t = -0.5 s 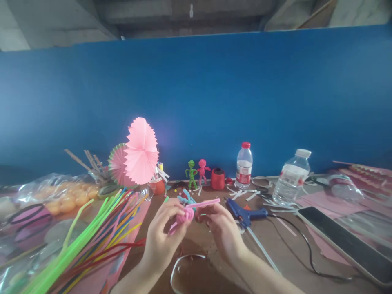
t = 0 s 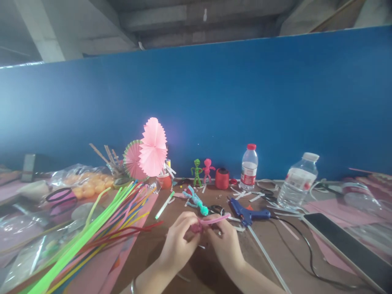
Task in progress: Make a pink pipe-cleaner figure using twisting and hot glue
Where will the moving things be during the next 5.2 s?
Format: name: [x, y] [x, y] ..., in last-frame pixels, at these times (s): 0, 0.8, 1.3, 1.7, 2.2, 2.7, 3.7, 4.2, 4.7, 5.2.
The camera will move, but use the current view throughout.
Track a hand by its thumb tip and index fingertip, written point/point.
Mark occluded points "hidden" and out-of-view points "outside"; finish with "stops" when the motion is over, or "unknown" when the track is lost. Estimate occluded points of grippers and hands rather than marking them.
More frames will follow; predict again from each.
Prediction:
left hand: [196, 230]/[202, 229] [198, 236]/[202, 234] [198, 233]/[200, 233] [200, 234]/[202, 234] [201, 236]/[201, 230] [196, 232]/[200, 227] stops
right hand: [206, 225]/[202, 222] [208, 231]/[204, 228] [205, 227]/[204, 227] [207, 230]/[206, 226] [209, 232]/[204, 228] [206, 229]/[202, 226] [204, 227]/[200, 225] [205, 230]/[202, 228] stops

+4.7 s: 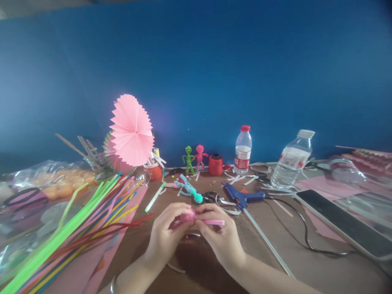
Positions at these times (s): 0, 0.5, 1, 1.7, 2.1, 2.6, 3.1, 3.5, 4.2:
right hand: [199, 220]/[193, 222] [195, 220]/[196, 221] [196, 217]/[196, 219] [196, 220]/[198, 218] [197, 220]/[200, 217] [198, 220]/[199, 216] [198, 220]/[201, 214] [199, 217]/[199, 219] [200, 214]/[201, 218]

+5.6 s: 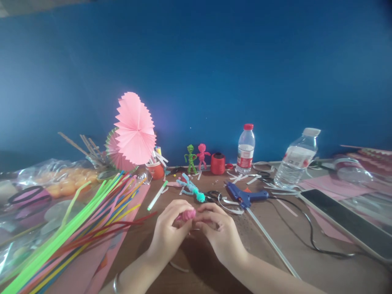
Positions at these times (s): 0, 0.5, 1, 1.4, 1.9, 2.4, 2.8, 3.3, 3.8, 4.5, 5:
pink pipe-cleaner bundle with coiled head: [188, 215] [190, 215] [195, 219] [195, 219] [194, 221] [196, 222] [195, 219] [196, 218] [198, 219] [197, 216] [196, 215]
left hand: [192, 218]/[194, 214] [193, 219]/[194, 213] [199, 225]/[200, 209] [199, 224]/[199, 211] [198, 224]/[197, 215] [199, 224]/[199, 216] [198, 223]/[195, 211] [196, 223]/[196, 209] [194, 217]/[199, 210] [197, 220]/[197, 210] [196, 219]/[195, 211]
right hand: [199, 224]/[192, 223] [201, 223]/[195, 223] [203, 214]/[198, 211] [204, 214]/[199, 212] [202, 220]/[198, 216] [205, 218]/[199, 219] [206, 218]/[200, 218] [207, 217]/[203, 214] [207, 217]/[203, 214] [210, 213]/[203, 209] [211, 210]/[215, 198]

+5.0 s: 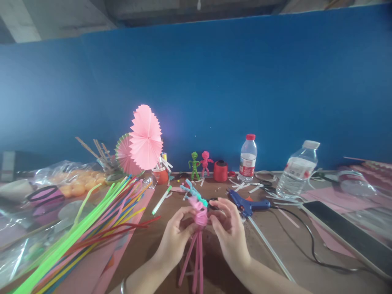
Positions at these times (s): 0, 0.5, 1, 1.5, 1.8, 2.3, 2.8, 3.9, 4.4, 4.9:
left hand: [200, 223]/[199, 216] [195, 216]/[192, 211] [200, 221]/[199, 213] [199, 221]/[196, 211] [199, 219]/[196, 212] [198, 218]/[197, 211] [198, 222]/[198, 216] [198, 221]/[197, 222] [198, 222]/[198, 225] [197, 222]/[193, 214]
right hand: [214, 216]/[218, 204] [211, 222]/[213, 206] [207, 222]/[204, 212] [206, 225]/[205, 212] [208, 222]/[207, 207] [207, 219]/[207, 217] [209, 220]/[207, 220] [209, 223]/[204, 222] [208, 224]/[204, 224] [207, 226]/[205, 223]

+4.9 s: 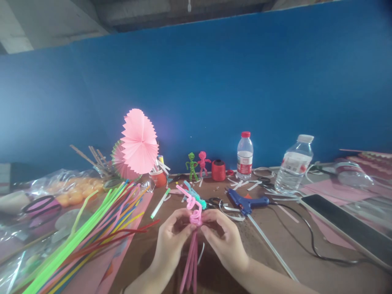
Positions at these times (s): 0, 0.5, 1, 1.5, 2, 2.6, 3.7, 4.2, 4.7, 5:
pink pipe-cleaner bundle with coiled head: [195, 220] [197, 219] [199, 220] [198, 223] [196, 223] [192, 222] [197, 229] [197, 226] [192, 227] [194, 225]
left hand: [194, 224]/[191, 216] [196, 222]/[196, 220] [197, 222]/[196, 221] [196, 221]/[192, 221] [192, 220]/[188, 221] [193, 219]/[189, 213] [199, 236]/[198, 224] [199, 233]/[192, 219] [198, 231]/[194, 218] [198, 230]/[194, 217]
right hand: [205, 228]/[203, 225] [206, 224]/[202, 213] [208, 222]/[202, 220] [207, 218]/[204, 216] [205, 225]/[204, 226] [202, 226]/[201, 213] [206, 211]/[203, 211] [207, 221]/[202, 215] [205, 225]/[196, 220] [204, 227]/[198, 217]

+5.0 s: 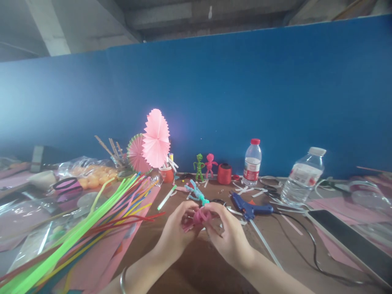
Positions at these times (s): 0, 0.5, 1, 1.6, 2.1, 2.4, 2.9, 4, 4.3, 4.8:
left hand: [202, 223]/[200, 211] [202, 224]/[203, 218] [203, 225]/[198, 213] [199, 215]/[198, 212] [201, 220]/[200, 209] [202, 221]/[200, 213] [196, 224]/[207, 217] [201, 224]/[202, 215] [202, 224]/[200, 214] [205, 228]/[202, 216]
right hand: [208, 221]/[204, 211] [209, 220]/[205, 212] [209, 223]/[203, 212] [205, 220]/[196, 215] [206, 221]/[196, 222] [209, 220]/[205, 220] [203, 222]/[204, 218] [203, 220]/[200, 212] stops

